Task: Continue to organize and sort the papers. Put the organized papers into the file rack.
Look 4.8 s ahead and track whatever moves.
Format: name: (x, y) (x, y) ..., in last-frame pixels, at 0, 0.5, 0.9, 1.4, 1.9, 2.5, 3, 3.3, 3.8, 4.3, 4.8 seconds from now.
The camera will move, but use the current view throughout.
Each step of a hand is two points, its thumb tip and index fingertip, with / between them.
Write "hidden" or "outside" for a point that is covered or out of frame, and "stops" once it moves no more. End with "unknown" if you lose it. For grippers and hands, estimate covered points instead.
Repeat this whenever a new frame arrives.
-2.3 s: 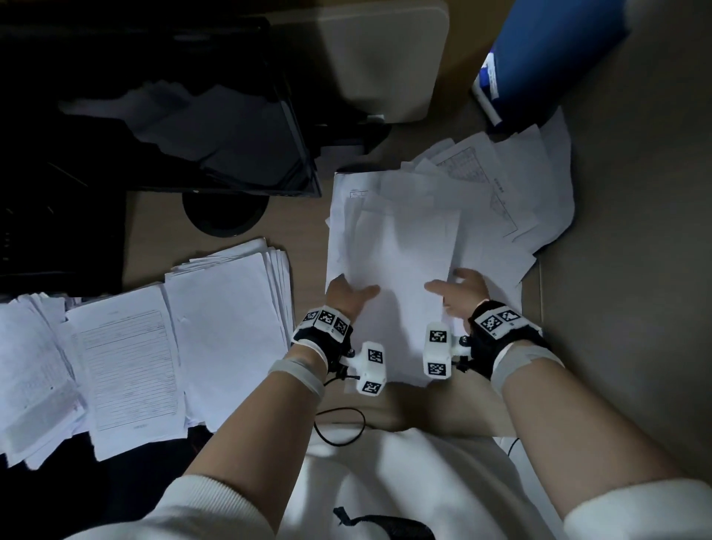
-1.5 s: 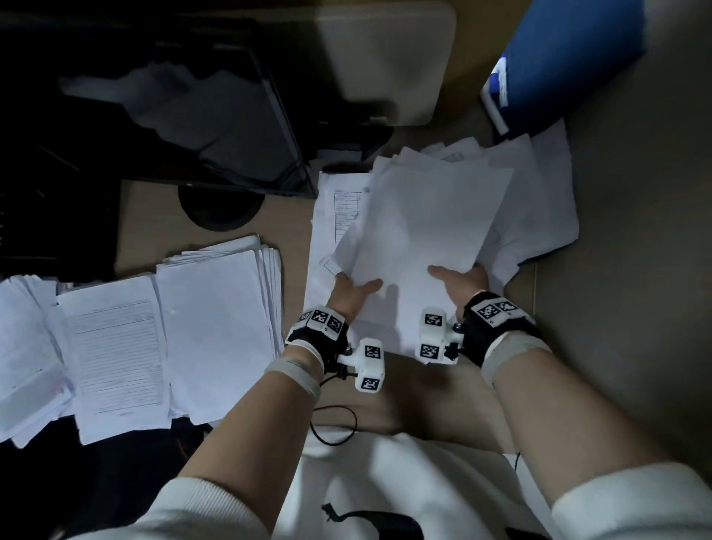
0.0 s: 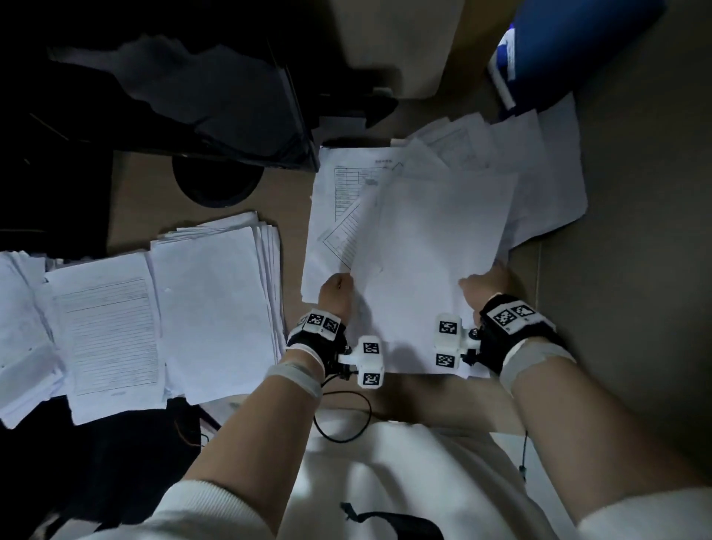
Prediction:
bundle of white papers: (425, 267) (422, 271) (416, 241) (395, 231) (390, 250) (395, 194) (387, 247) (392, 216) (400, 234) (270, 288) outside
left hand: (346, 275)/(356, 285) (373, 293)/(364, 274) (362, 239)/(345, 218) (350, 243)/(300, 226) (357, 266)/(334, 258) (327, 250)/(321, 235) (342, 267)/(322, 239) (314, 181)/(307, 193) (357, 255)/(326, 233) (247, 345)/(145, 289) (15, 394)/(21, 437)
right hand: (469, 282)/(484, 271) (442, 308)/(453, 301) (425, 276)/(450, 271) (418, 251)/(442, 258) (419, 282)/(429, 278) (442, 241)/(463, 224) (428, 263)/(437, 247) (418, 244)/(429, 236) (445, 229)/(448, 222) (354, 294)/(349, 281) (32, 458)/outside

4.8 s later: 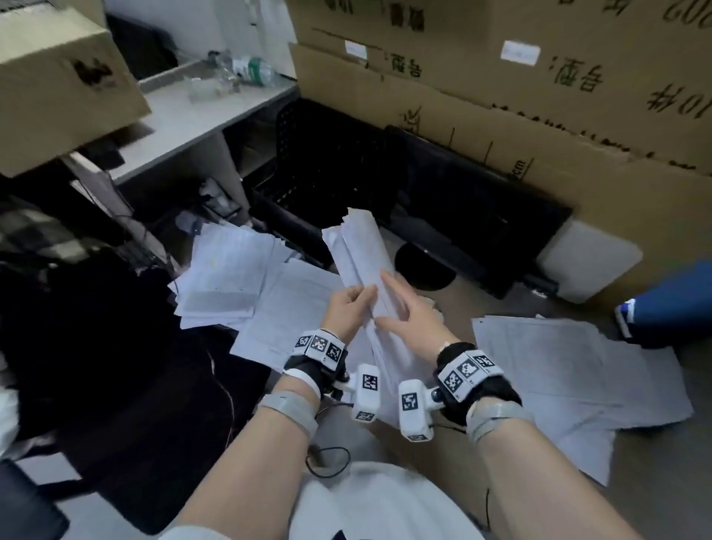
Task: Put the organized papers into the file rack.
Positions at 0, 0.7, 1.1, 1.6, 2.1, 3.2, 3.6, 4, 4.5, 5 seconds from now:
bundle of white papers: (369, 284) (302, 269) (314, 283) (299, 288) (250, 277) (371, 305) (364, 310) (341, 308) (318, 294) (273, 277)
blank white sheet: hidden (346, 270) (351, 275) (322, 277) (268, 274) (432, 282) (432, 282) hidden hidden hidden
blank white sheet: hidden hidden hidden hidden hidden hidden (396, 321) (394, 340) (395, 325) (395, 325)
left hand: (374, 289)/(371, 308) (307, 274)/(302, 294) (328, 292)/(329, 309) (318, 304)/(313, 312) (250, 295)/(254, 302) (369, 293)/(367, 326) (358, 306)/(355, 323) (327, 303)/(321, 317) (321, 305)/(318, 308) (276, 292)/(282, 290)
right hand: (377, 319)/(382, 271) (379, 293)/(375, 305) (361, 306)/(391, 321) (347, 301)/(352, 320) (309, 302)/(311, 317) (378, 329)/(400, 323) (408, 335)/(406, 346) (411, 356)/(413, 360) (336, 319)/(345, 299) (281, 285)/(297, 271)

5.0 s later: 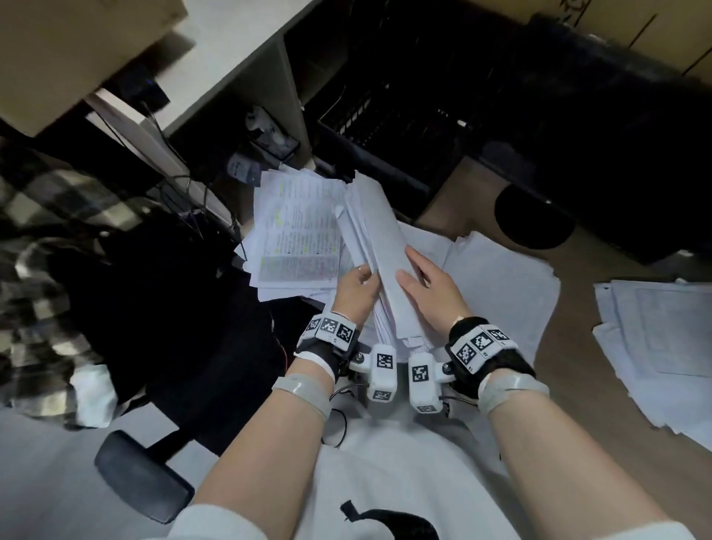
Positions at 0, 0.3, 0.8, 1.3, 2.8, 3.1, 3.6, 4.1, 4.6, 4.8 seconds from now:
bundle of white papers: (380, 256) (359, 252) (339, 243) (330, 234) (322, 272) (318, 263) (338, 233) (334, 259) (315, 282) (339, 254)
sheet with printed form: hidden hidden hidden (351, 257) (403, 274) (396, 270) (401, 240) hidden hidden hidden
sheet with lined table: hidden hidden hidden hidden hidden hidden hidden (393, 254) (401, 271) (471, 260)
left hand: (383, 275)/(391, 272) (371, 254)/(380, 260) (358, 250)/(365, 258) (345, 242)/(352, 250) (325, 287)/(323, 293) (326, 274)/(315, 278) (340, 247)/(335, 270) (339, 291)/(341, 295) (318, 292)/(316, 292) (344, 275)/(345, 279)
right hand: (398, 271)/(408, 247) (359, 271)/(374, 247) (340, 264)/(348, 245) (359, 254)/(355, 249) (422, 318)/(420, 312) (413, 313)/(420, 312) (341, 289)/(358, 252) (426, 287)/(425, 302) (414, 309)/(435, 303) (385, 284)/(398, 264)

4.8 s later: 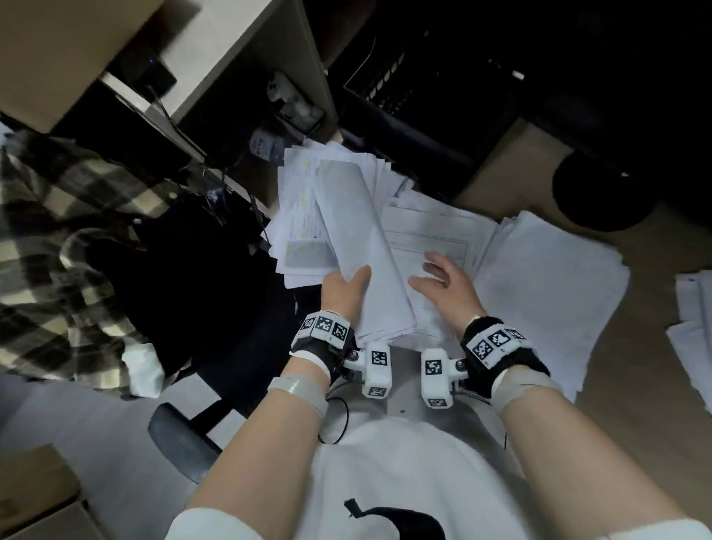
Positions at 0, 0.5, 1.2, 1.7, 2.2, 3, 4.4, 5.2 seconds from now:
bundle of white papers: (362, 247) (423, 211) (405, 231) (373, 214) (361, 235) (482, 262) (402, 224) (463, 254)
blank white sheet: hidden hidden (452, 213) (430, 180) (436, 249) (540, 303) (578, 277) (578, 277)
left hand: (366, 271)/(368, 274) (423, 220)/(443, 236) (424, 274)/(422, 265) (394, 252)/(395, 257) (356, 268)/(354, 277) (493, 291)/(472, 294) (406, 261)/(405, 259) (457, 285)/(457, 296)
right hand: (412, 281)/(427, 257) (419, 287)/(439, 218) (491, 264)/(486, 274) (451, 247)/(465, 264) (450, 290)/(447, 307) (570, 348)/(597, 348) (453, 276)/(457, 283) (548, 298)/(541, 314)

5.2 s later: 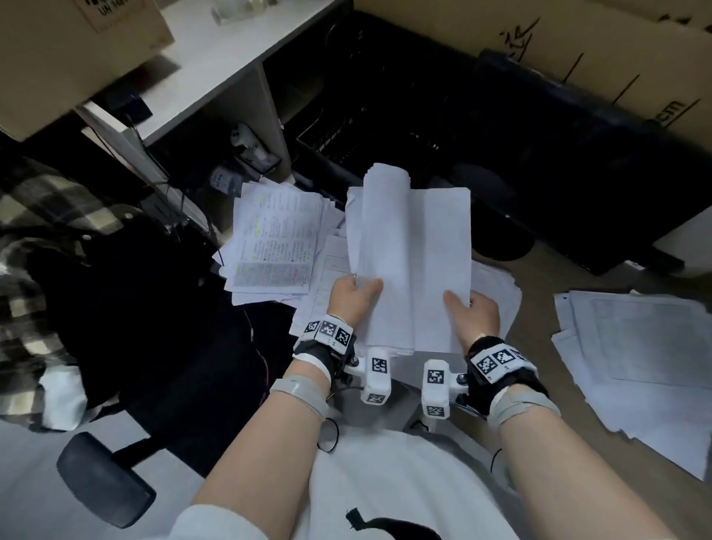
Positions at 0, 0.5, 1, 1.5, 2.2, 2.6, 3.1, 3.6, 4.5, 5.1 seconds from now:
bundle of white papers: (382, 256) (398, 291) (427, 264) (387, 249) (389, 272) (409, 278) (400, 246) (398, 236) (389, 275) (401, 254)
blank white sheet: (439, 265) (455, 316) (480, 299) (480, 299) hidden hidden hidden hidden hidden hidden
blank white sheet: hidden hidden hidden (419, 233) (463, 318) (480, 296) (480, 296) (480, 296) hidden hidden
blank white sheet: hidden hidden hidden hidden hidden hidden hidden hidden (453, 315) (479, 301)
left hand: (379, 282)/(377, 290) (397, 312)/(393, 319) (421, 275)/(410, 304) (391, 282)/(391, 284) (393, 299)/(385, 303) (427, 307)/(406, 309) (396, 261)/(414, 277) (394, 278)/(380, 289) (394, 307)/(394, 313) (420, 294)/(404, 296)
right hand: (449, 293)/(445, 308) (481, 348)/(494, 356) (455, 305)/(463, 278) (398, 296)/(414, 274) (494, 360)/(496, 361) (446, 326)/(452, 301) (416, 296)/(428, 265) (394, 275)/(420, 272) (497, 347)/(494, 367) (425, 307)/(432, 270)

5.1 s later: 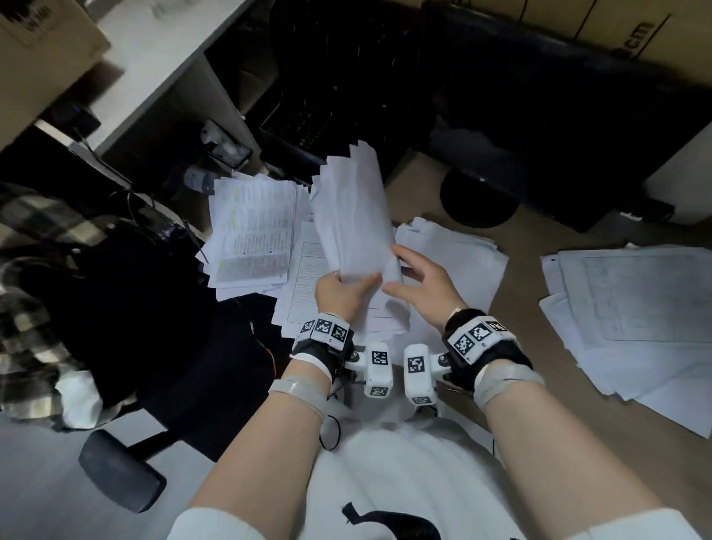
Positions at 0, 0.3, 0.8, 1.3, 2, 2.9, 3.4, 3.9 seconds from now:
bundle of white papers: (358, 236) (338, 214) (325, 221) (362, 209) (379, 254) (173, 247) (215, 227) (317, 216)
sheet with printed text: hidden hidden hidden hidden (450, 255) (232, 224) (228, 213) (228, 213)
white sheet with writing: hidden hidden hidden hidden (397, 248) (187, 237) (229, 218) (327, 204)
left hand: (382, 275)/(369, 278) (323, 230)/(344, 248) (345, 246)/(343, 251) (380, 254)/(378, 260) (378, 288)/(382, 290) (176, 277)/(181, 278) (229, 259)/(224, 259) (313, 237)/(315, 267)
right hand: (384, 287)/(391, 248) (375, 273)/(375, 231) (357, 270)/(345, 243) (395, 265)/(391, 263) (472, 302)/(470, 312) (287, 275)/(280, 275) (255, 250)/(268, 243) (355, 231)/(350, 220)

